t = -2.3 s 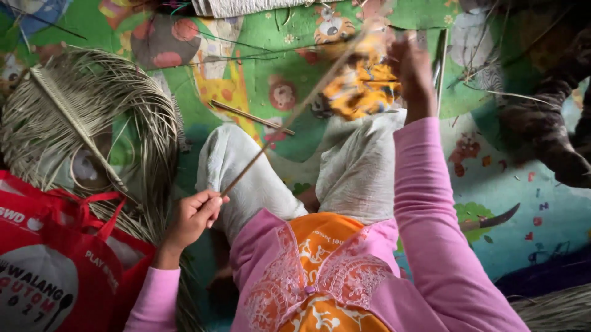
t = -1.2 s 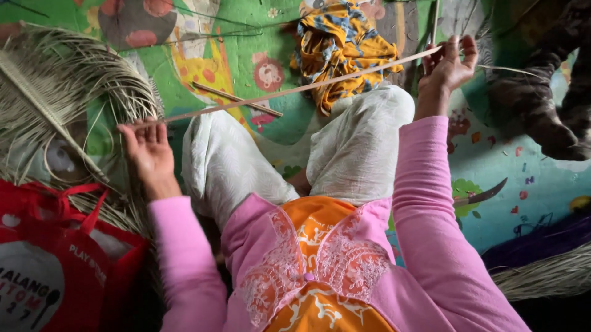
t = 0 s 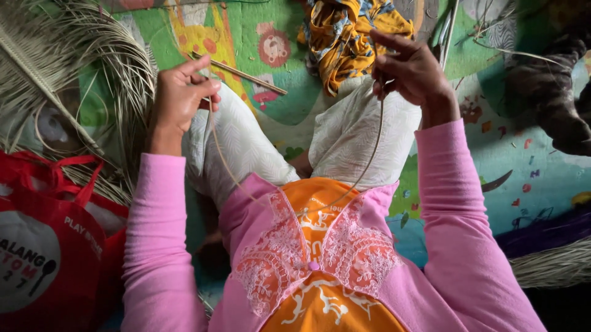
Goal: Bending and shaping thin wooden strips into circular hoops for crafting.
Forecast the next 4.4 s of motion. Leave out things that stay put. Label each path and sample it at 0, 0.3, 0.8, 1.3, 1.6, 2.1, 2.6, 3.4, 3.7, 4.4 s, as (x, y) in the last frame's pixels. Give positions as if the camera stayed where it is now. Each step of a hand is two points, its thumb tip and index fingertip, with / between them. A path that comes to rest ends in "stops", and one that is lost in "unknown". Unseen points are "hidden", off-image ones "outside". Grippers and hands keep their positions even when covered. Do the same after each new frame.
thin pale wooden strip: (300, 213) (300, 232) (300, 243) (299, 245) (298, 244) (291, 240) (292, 241) (304, 246) (308, 245) (312, 247)
left hand: (219, 85)/(208, 55) (221, 100)/(211, 89) (227, 110)/(214, 92) (233, 108)/(226, 93) (230, 105)/(222, 92) (241, 100)/(234, 85) (248, 98)/(240, 84) (266, 103)/(260, 92) (271, 111)/(271, 100) (287, 114)/(291, 108)
right hand: (380, 60)/(373, 31) (370, 81)/(365, 49) (354, 102)/(349, 78) (349, 105)/(338, 79) (347, 106)/(337, 79) (352, 103)/(344, 75) (349, 101)/(340, 77) (342, 111)/(329, 87) (345, 118)/(325, 97) (336, 131)/(312, 117)

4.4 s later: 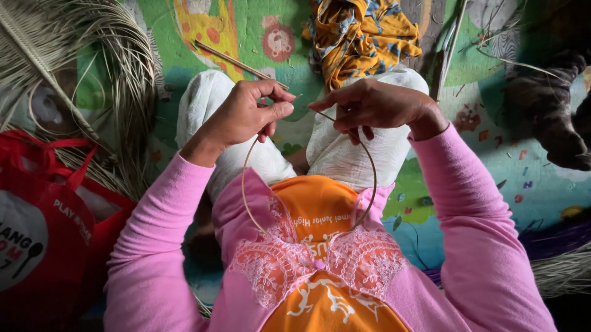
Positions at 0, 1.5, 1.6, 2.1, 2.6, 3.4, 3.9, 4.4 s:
thin pale wooden strip: (307, 243) (302, 244) (302, 244) (299, 244) (303, 241) (417, 116) (413, 109) (415, 113)
left hand: (290, 107)/(294, 102) (292, 136)/(292, 137) (291, 138)/(292, 138) (290, 140)/(297, 144) (294, 142)/(300, 148) (402, 92)/(415, 91) (397, 110)/(401, 111) (406, 115)/(412, 111)
right hand: (338, 128)/(315, 112) (314, 136)/(298, 126) (310, 136)/(301, 131) (307, 138)/(315, 141) (313, 137)/(319, 141) (422, 88)/(432, 99) (417, 108)/(420, 115) (413, 112)/(435, 123)

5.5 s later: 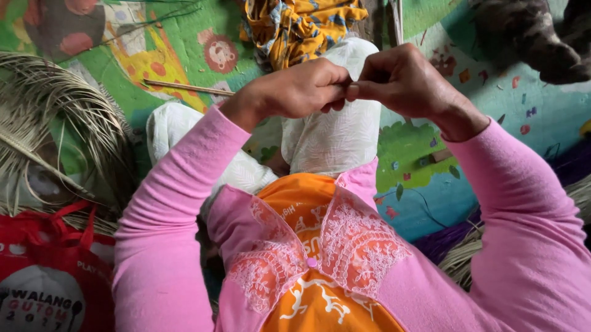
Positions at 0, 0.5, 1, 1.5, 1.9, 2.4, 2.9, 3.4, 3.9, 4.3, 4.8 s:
thin pale wooden strip: (349, 89) (343, 86) (299, 105) (291, 111) (291, 116) (215, 157) (118, 208) (157, 202) (156, 202) (158, 212) (160, 208)
left hand: (348, 93)/(342, 107) (337, 88)/(345, 104) (248, 22)/(254, 22) (217, 46)/(220, 39) (215, 49)/(221, 44) outside (96, 172)/(106, 166) (164, 203)/(172, 213) (160, 204)/(169, 212) (160, 219)/(169, 218) (165, 216)/(171, 212)
right hand: (347, 91)/(369, 96) (346, 89)/(365, 73) unknown

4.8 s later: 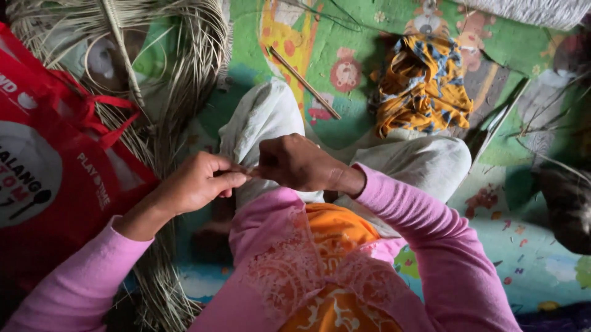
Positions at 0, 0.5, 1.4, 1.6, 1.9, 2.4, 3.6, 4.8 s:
thin pale wooden strip: (249, 172) (247, 166) (263, 144) (261, 140) (263, 144) (277, 148) (295, 152) (304, 157)
thin orange-brown binding strand: hidden hidden hidden outside outside hidden (432, 186) (383, 216)
left hand: (244, 179)/(247, 178) (239, 176)/(242, 182) (226, 159)/(233, 161) (223, 155)/(232, 157) (226, 157)/(232, 159) (238, 163)/(239, 169) (254, 165)/(256, 169) (272, 166)/(274, 170)
right hand: (257, 171)/(267, 168) (253, 155)/(258, 152) outside outside outside (406, 132)/(419, 146) (357, 135)/(372, 122) (308, 169)/(309, 173)

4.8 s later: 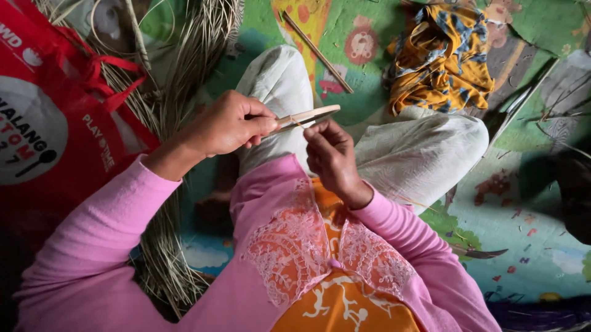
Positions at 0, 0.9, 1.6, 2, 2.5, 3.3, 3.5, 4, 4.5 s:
thin pale wooden strip: (305, 117) (287, 128) (278, 98) (278, 100) (263, 131) (275, 108) (276, 104) (283, 99) (302, 121)
thin orange-brown binding strand: (383, 183) (269, 107) (238, 83) (419, 134) (385, 109) (260, 107) (377, 88) (322, 115) (283, 110)
left hand: (271, 124)/(273, 129) (275, 129)/(270, 136) (249, 106)/(248, 108) (252, 110)/(252, 111) (258, 116)/(259, 115) (245, 114)/(253, 106) (242, 110)/(251, 100) (251, 105)/(255, 94) (277, 127)/(280, 114)
right hand: (308, 131)/(310, 136) (282, 117)/(286, 113) (387, 59)/(395, 50) (258, 100)/(269, 71) (282, 97)/(296, 105) (369, 70)/(392, 67) (499, 73)/(519, 80) (276, 129)/(281, 102) (277, 100)/(291, 95)

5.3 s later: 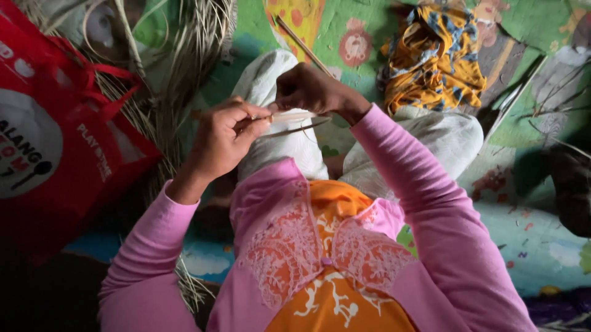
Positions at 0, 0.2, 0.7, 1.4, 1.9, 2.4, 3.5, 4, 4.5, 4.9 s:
thin pale wooden strip: (294, 119) (290, 111) (283, 97) (292, 121) (295, 118) (301, 123) (276, 97) (285, 101) (305, 134) (302, 127)
thin orange-brown binding strand: (273, 114) (268, 108) (269, 103) (276, 109) (271, 111) (269, 108) (299, 104) (343, 84) (275, 116) (282, 128)
left hand: (268, 120)/(270, 116) (261, 115)/(265, 108) (251, 102)/(252, 94) (276, 118)/(273, 117) (268, 126)/(264, 123) (273, 130)/(269, 127) (247, 104)/(247, 102) (263, 105)/(262, 102) (286, 139)/(277, 140) (279, 133)/(271, 134)
right hand: (270, 109)/(286, 103) (283, 104)/(297, 101) (475, 60)/(510, 41) (267, 97)/(285, 95) (260, 95)/(272, 93) (248, 91)/(258, 86) (328, 32)/(339, 11) (272, 130)/(276, 134) (251, 92)/(260, 88) (261, 96)/(268, 92)

